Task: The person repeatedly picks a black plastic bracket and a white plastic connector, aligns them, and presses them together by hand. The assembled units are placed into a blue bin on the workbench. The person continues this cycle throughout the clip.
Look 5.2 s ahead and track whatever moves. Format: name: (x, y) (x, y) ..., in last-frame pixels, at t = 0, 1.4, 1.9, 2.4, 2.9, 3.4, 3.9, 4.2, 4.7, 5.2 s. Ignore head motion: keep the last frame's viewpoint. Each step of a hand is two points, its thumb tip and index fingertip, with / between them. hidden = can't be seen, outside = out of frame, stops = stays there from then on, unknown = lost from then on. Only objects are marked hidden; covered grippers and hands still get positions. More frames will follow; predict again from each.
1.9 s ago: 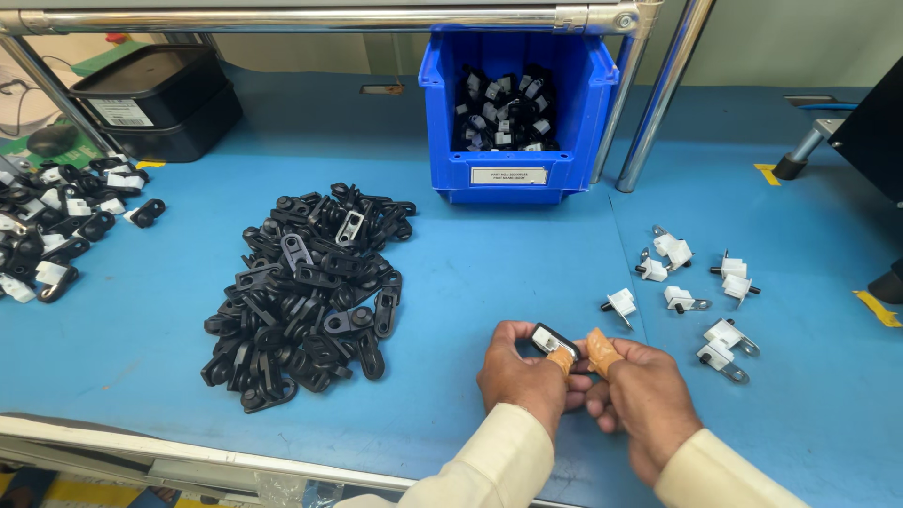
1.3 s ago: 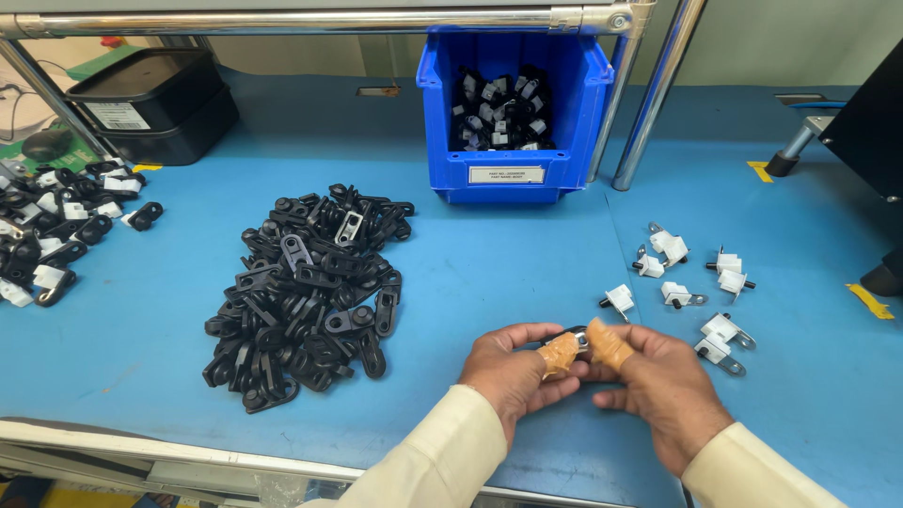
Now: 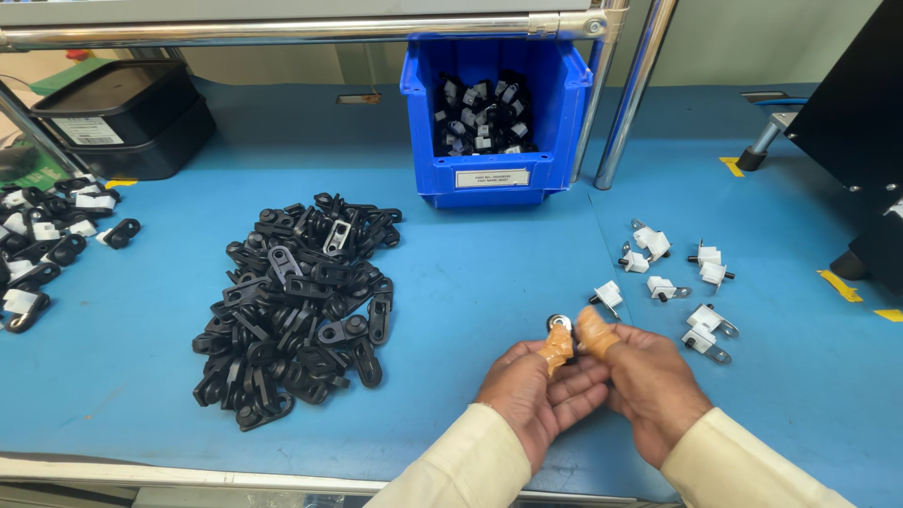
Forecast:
black bracket with white connector fitted: (560, 330) (568, 347) (571, 346) (572, 348) (568, 348) (556, 338) (545, 336) (558, 336) (552, 373) hidden
left hand: (563, 343)/(567, 346) (571, 365)/(560, 360) (569, 359)/(559, 358) (565, 365)/(560, 357) (571, 372)/(559, 348) (561, 366)/(542, 321) (547, 353)/(537, 335) (542, 347)/(539, 342) (535, 357)/(530, 360) (370, 297)/(365, 290)
right hand: (597, 339)/(579, 345) (591, 325)/(572, 331) (603, 361)/(580, 327) (588, 354)/(570, 330) (595, 335)/(577, 331) (593, 333)/(564, 328) (572, 331)/(556, 322) (575, 353)/(570, 314) (560, 343)/(555, 344) (620, 288)/(612, 275)

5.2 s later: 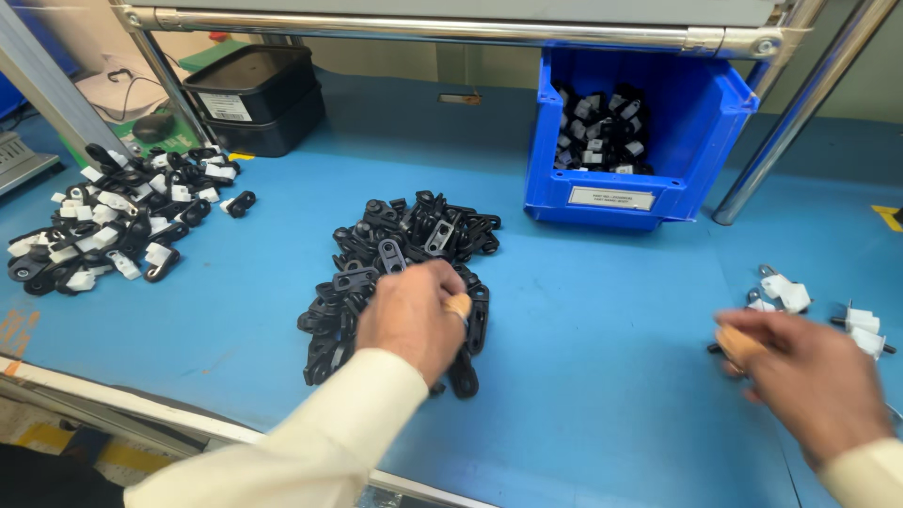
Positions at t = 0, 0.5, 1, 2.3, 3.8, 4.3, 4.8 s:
black plastic bracket: hidden hidden hidden (644, 401) (627, 375) (641, 393) (645, 397)
white connector with metal tab: (731, 342) (728, 339) (721, 347) (659, 387) (643, 366) (644, 364) (650, 383)
left hand: (466, 303)/(461, 295) (457, 304)/(455, 290) (474, 327)/(469, 306) (625, 402)/(620, 409) (614, 394)/(612, 388) (602, 367)/(615, 367) (634, 399)/(636, 401)
right hand: (736, 339)/(724, 322) (718, 350)/(730, 328) (728, 369)/(735, 334) (661, 417)/(662, 363) (665, 384)/(638, 360) (651, 375)/(637, 355) (660, 368)/(643, 360)

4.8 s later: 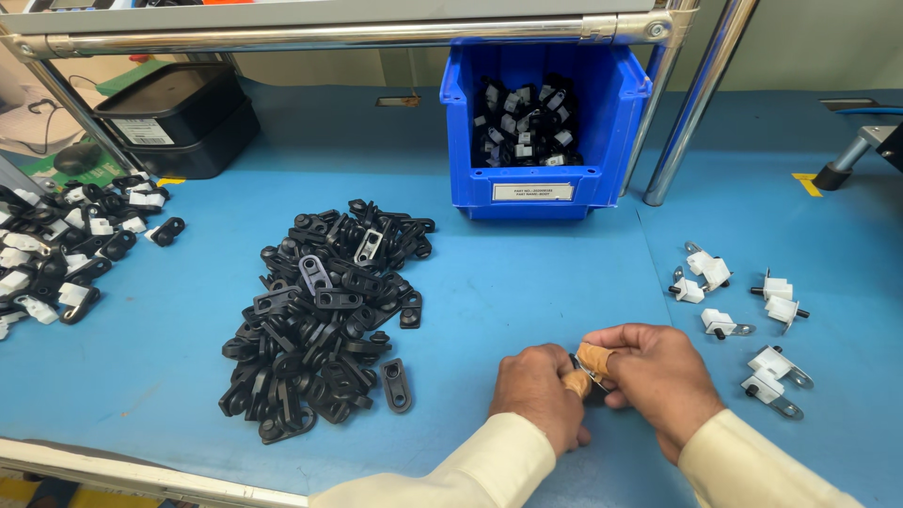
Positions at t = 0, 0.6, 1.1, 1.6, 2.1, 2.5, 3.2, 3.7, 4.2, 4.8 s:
black plastic bracket: (588, 384) (568, 363) (572, 364) (570, 349) (564, 344) (565, 349) (584, 351) (589, 345) (585, 343) (594, 341)
white connector with metal tab: (587, 371) (565, 355) (572, 360) (570, 346) (561, 341) (559, 346) (587, 353) (592, 343) (587, 343) (595, 339)
left hand: (575, 388)/(577, 390) (568, 378)/(560, 335) (576, 386)/(579, 342) (580, 369)/(569, 328) (569, 362)/(555, 330) (575, 359)/(553, 339) (581, 369)/(578, 354) (584, 368)/(582, 356) (571, 370)/(578, 354) (583, 372)/(588, 355)
right hand: (603, 354)/(588, 347) (603, 343)/(591, 356) (612, 374)/(593, 367) (598, 373)/(594, 362) (604, 370)/(594, 366) (612, 372)/(592, 362) (612, 339)/(600, 348) (620, 332)/(606, 349) (630, 323)/(612, 347) (639, 348)/(615, 350)

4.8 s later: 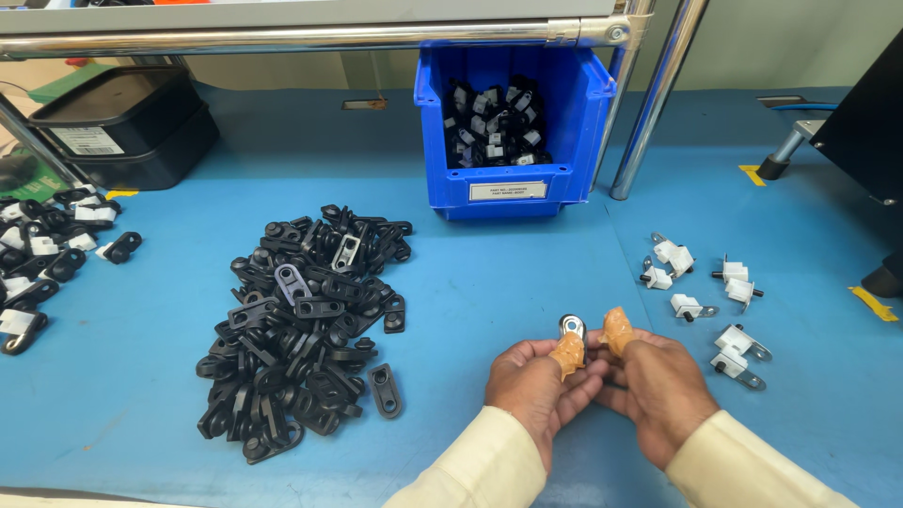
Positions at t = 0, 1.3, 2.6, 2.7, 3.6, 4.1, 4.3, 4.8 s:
black plastic bracket: (571, 333) (577, 353) (585, 360) (582, 356) hidden hidden hidden hidden
white connector with metal tab: (573, 330) (576, 349) (592, 360) (589, 353) hidden hidden hidden hidden
black plastic bracket: (385, 391) (385, 391) (385, 391) (385, 391) hidden hidden hidden (477, 367)
white connector with metal tab: (656, 277) (656, 277) (656, 277) (656, 277) (654, 271) (654, 269) (656, 275) (595, 323)
left hand: (564, 363)/(567, 347) (574, 366)/(570, 363) (592, 382)/(578, 357) (600, 386)/(566, 343) (411, 369)/(392, 344) (396, 384)/(375, 350) (383, 404)/(381, 376) (473, 362)/(479, 335)
right hand: (614, 336)/(591, 340) (588, 335)/(577, 333) (610, 341)/(592, 337) (608, 334)/(593, 334) (642, 265)/(630, 249) (662, 281)/(667, 263) (664, 291)/(661, 260) (592, 341)/(577, 314)

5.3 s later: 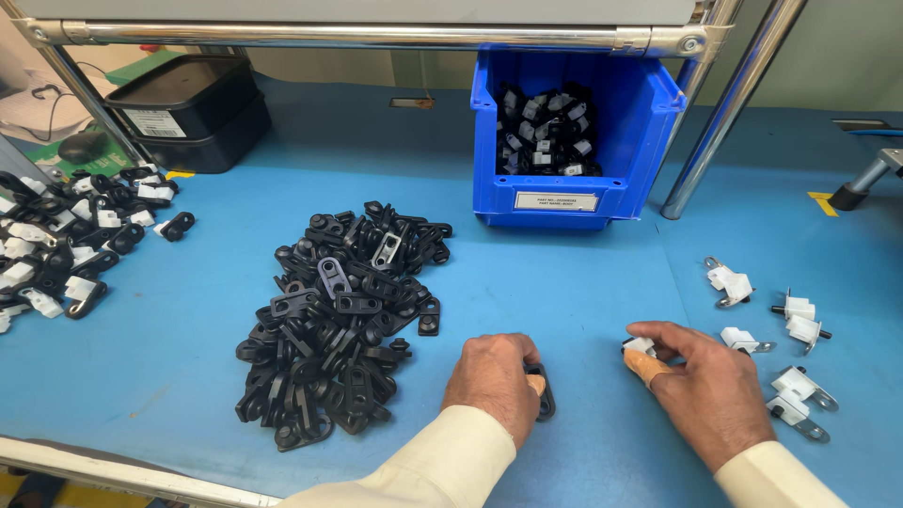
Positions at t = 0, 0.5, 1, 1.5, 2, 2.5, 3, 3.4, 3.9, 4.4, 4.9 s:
black plastic bracket: (542, 394) (564, 386) (591, 399) (584, 391) (589, 397) (591, 395) (584, 394) (581, 397) (579, 402) stops
white connector with metal tab: (639, 347) (630, 343) (596, 368) (592, 372) (587, 370) (585, 360) (588, 367) (584, 376) (579, 378) stops
left hand: (529, 392)/(531, 367) (545, 377)/(535, 372) (575, 392)/(560, 395) (562, 376)/(565, 386) (562, 376)/(558, 380) (559, 388)/(558, 387) (565, 379)/(565, 393) (557, 391)/(548, 401) (542, 379)/(558, 389) (559, 391)/(554, 386) (558, 400)/(554, 399)
right hand: (641, 370)/(641, 332) (634, 363)/(634, 335) (600, 385)/(598, 350) (610, 399)/(595, 352) (590, 383)/(585, 353) (607, 375)/(584, 350) (593, 370)/(586, 355) (579, 387)/(579, 355) (576, 386)/(573, 359) (588, 387)/(577, 357) (597, 383)/(575, 362)

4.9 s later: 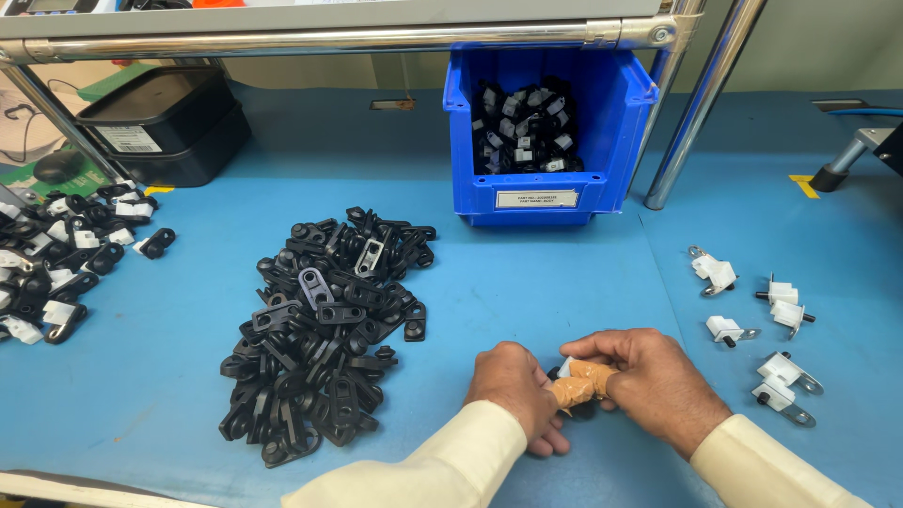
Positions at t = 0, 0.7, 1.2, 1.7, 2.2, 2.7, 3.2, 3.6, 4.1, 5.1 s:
black plastic bracket: (576, 399) (563, 388) (563, 384) (568, 389) (567, 387) (575, 403) (578, 390) (581, 379) (552, 362) (562, 354)
white connector with metal tab: (567, 368) (568, 367) (570, 371) (580, 372) (576, 382) (576, 387) (584, 386) (591, 385) (556, 358) (559, 350)
left hand: (550, 397)/(545, 396) (544, 401)/(540, 366) (577, 409)/(558, 376) (567, 404)/(561, 384) (559, 418)/(553, 405) (555, 384)/(558, 406) (563, 386)/(560, 391) (583, 399)/(578, 402) (559, 384)/(532, 335) (560, 382)/(555, 339)
right hand: (588, 377)/(566, 358) (571, 373)/(568, 348) (578, 374)/(567, 348) (577, 385)/(573, 357) (593, 380)/(576, 360) (584, 382)/(576, 366) (584, 381)/(585, 367) (605, 371)/(593, 362) (599, 350)/(584, 358) (599, 390)/(585, 376)

